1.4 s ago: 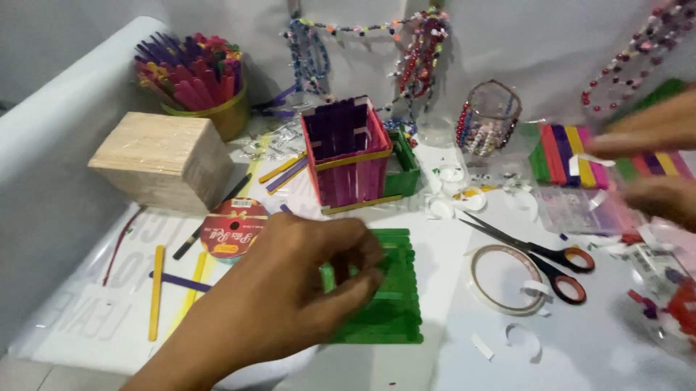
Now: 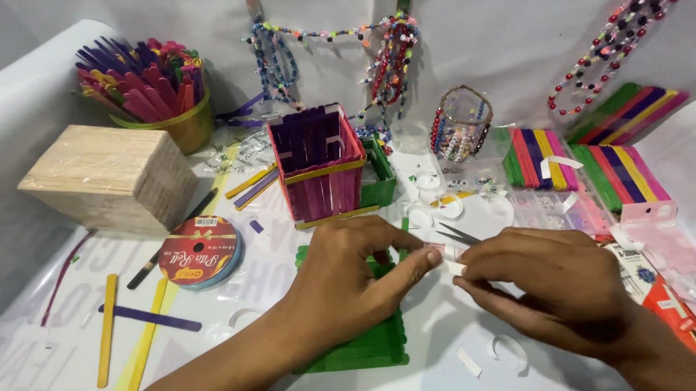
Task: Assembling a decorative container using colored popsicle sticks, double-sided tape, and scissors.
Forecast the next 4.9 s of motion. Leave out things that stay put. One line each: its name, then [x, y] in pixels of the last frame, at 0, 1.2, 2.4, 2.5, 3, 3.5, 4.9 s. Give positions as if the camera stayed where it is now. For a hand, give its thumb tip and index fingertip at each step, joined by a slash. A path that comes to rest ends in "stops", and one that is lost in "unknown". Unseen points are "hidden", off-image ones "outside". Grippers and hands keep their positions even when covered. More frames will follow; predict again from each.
white double-sided tape roll: [457, 256] [469, 229] [446, 244] [447, 240] [438, 254] [452, 303] [459, 325]
green popsicle stick: [405, 230] hidden hidden [403, 215] [413, 252] [414, 247] [435, 272]
left hand: [438, 254]/[430, 253] [411, 241]/[412, 227] [406, 238]/[412, 215] [416, 249]/[419, 228] [433, 270]/[422, 268] [437, 271]/[432, 252] [430, 284]/[451, 249]
right hand: [457, 285]/[467, 282] [451, 275]/[427, 226] [456, 283]/[452, 266] [448, 280]/[450, 268] [438, 282]/[437, 250] [460, 281]/[453, 278] [449, 306]/[441, 307]

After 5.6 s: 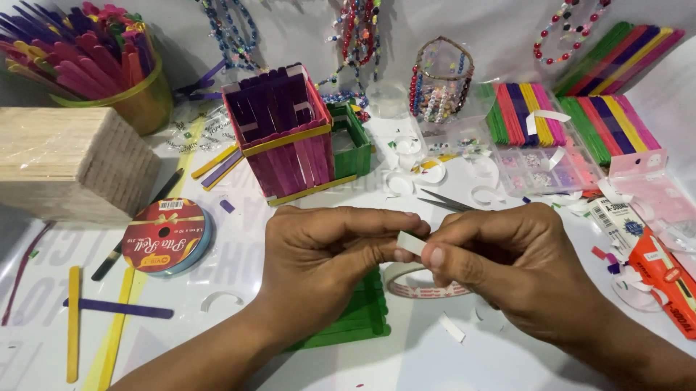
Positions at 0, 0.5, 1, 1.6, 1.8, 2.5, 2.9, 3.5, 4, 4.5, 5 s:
white double-sided tape roll: [426, 278] [429, 281] [471, 258] [457, 265] [456, 260] [437, 243] [436, 247] [452, 258] [465, 268] [475, 280] [488, 261]
green popsicle stick: hidden hidden hidden [416, 216] [406, 208] [392, 205] [395, 211] [395, 217] [408, 259] [410, 295] [415, 292]
left hand: [403, 244]/[412, 227] [410, 262]/[419, 245] [415, 255]/[418, 230] [397, 257]/[399, 219] [378, 239]/[381, 204] [349, 196]/[358, 182] [354, 202]/[359, 185] [360, 206]/[365, 195] [405, 250]/[418, 240] [406, 300]/[407, 314] [404, 293]/[405, 305]
right hand: [427, 253]/[430, 275] [425, 268]/[430, 273] [417, 250]/[431, 261] [427, 263]/[410, 234] [425, 263]/[412, 228] [434, 238]/[428, 243] [438, 232]/[431, 235] [436, 230]/[432, 233] [429, 264]/[430, 266] [427, 300]/[413, 299] [455, 290]/[424, 232]

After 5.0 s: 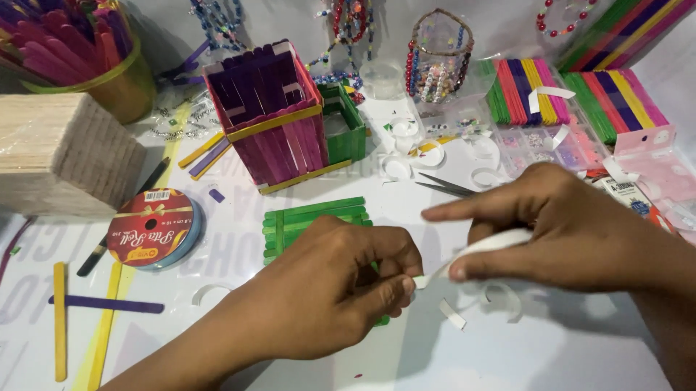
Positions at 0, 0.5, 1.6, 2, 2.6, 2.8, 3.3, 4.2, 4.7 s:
white double-sided tape roll: [492, 248] [473, 213] [434, 199] [434, 188] [438, 184] [433, 215] [435, 195] [429, 196] [415, 213]
black and red scissors: [450, 188] [450, 188] [498, 207] [516, 197] [583, 195] [594, 200] [550, 242] [523, 232] [508, 223]
green popsicle stick: [415, 282] [431, 274] [411, 244] [410, 246] [412, 253] [404, 248] [410, 242] [409, 245] [403, 236]
left hand: [404, 284]/[406, 296] [426, 286]/[443, 218] [432, 244]/[437, 211] [430, 255]/[434, 197] [426, 262]/[437, 210] [418, 253]/[429, 208] [425, 260]/[430, 195] [427, 267]/[436, 202] [423, 255]/[425, 195]
right hand: [457, 278]/[424, 219] [459, 231]/[444, 201] [540, 218]/[553, 207] [544, 210]/[528, 198] [620, 223]/[580, 207] [636, 228]/[603, 218] [614, 290]/[560, 273] [579, 292]/[534, 260] [557, 282]/[517, 248]

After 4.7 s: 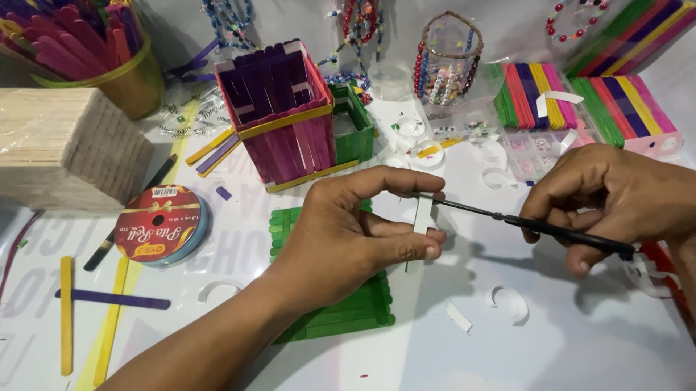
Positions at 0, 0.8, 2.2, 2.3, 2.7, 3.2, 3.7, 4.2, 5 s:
white double-sided tape roll: [431, 209] [443, 201] [452, 212] [454, 214] [450, 188] [422, 184] [428, 198] [476, 193] [495, 199]
black and red scissors: [520, 222] [519, 230] [507, 244] [507, 251] [558, 237] [537, 199] [531, 213] stops
green popsicle stick: [419, 230] [421, 243] [430, 263] [431, 269] [434, 261] [432, 254] [435, 254] [414, 227] [414, 207]
left hand: [440, 250]/[441, 191] [440, 267]/[445, 205] [448, 286]/[448, 197] [448, 293]/[453, 201] [448, 279]/[454, 198] [448, 267]/[454, 223] [450, 265]/[462, 233] [432, 237]/[433, 212] [417, 221]/[409, 209]
right hand: [569, 280]/[528, 246] [586, 287]/[532, 259] [592, 312]/[533, 273] [604, 326]/[539, 280] [635, 316]/[565, 252] [560, 250]/[585, 204] [462, 248]/[439, 209] [481, 235]/[518, 234] [493, 210]/[472, 178]

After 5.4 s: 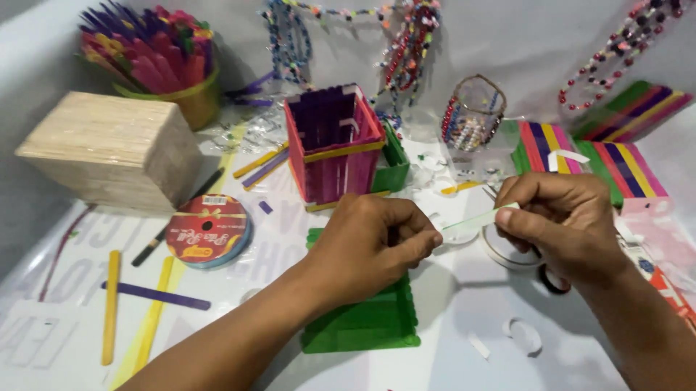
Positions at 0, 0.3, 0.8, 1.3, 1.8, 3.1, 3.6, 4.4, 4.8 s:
green popsicle stick: [474, 223] [475, 240] [473, 238] [467, 247] [476, 236] [454, 245] [456, 242] [463, 250] [465, 246]
left hand: [436, 242]/[430, 251] [470, 271]/[446, 274] [460, 253]/[448, 276] [443, 263]/[436, 285] [442, 222]/[428, 244] [449, 237]/[450, 242] [448, 234]/[469, 239] [449, 244]/[466, 213] [455, 242]/[470, 209]
right hand: [498, 214]/[513, 230] [487, 231]/[498, 239] [452, 247]/[459, 250] [592, 144]/[619, 166] [473, 233]/[482, 242] [471, 263]/[469, 264] [469, 260]/[466, 265] [475, 270]/[461, 278] [474, 258]/[460, 266]

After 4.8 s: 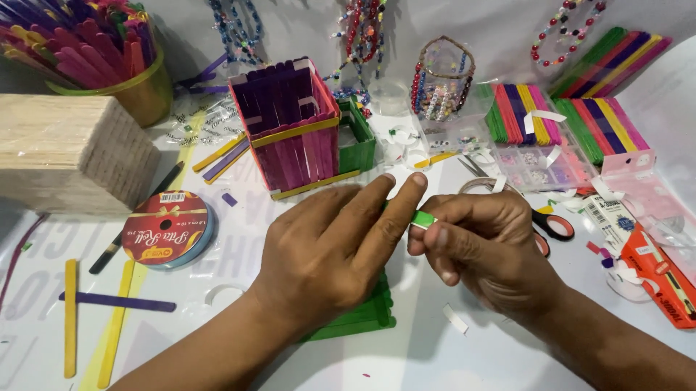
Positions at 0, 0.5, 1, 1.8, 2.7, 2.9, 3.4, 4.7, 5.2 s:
green popsicle stick: [419, 219] [420, 224] [425, 235] [421, 242] [431, 258] [428, 257] [423, 253] [423, 227] [419, 246]
left hand: [402, 218]/[418, 180] [407, 219]/[421, 187] [407, 239]/[425, 206] [418, 252]/[382, 270] [426, 268]/[388, 289] [426, 265]/[392, 289] [422, 263]/[383, 283] [420, 238]/[411, 257] [419, 259]/[423, 242]
right hand: [431, 232]/[419, 241] [432, 232]/[423, 229] [426, 243]/[438, 242] [429, 235]/[435, 239] [440, 243]/[452, 261] [449, 245]/[437, 259] [445, 239]/[451, 251] [446, 218]/[433, 223] [436, 232]/[445, 243]

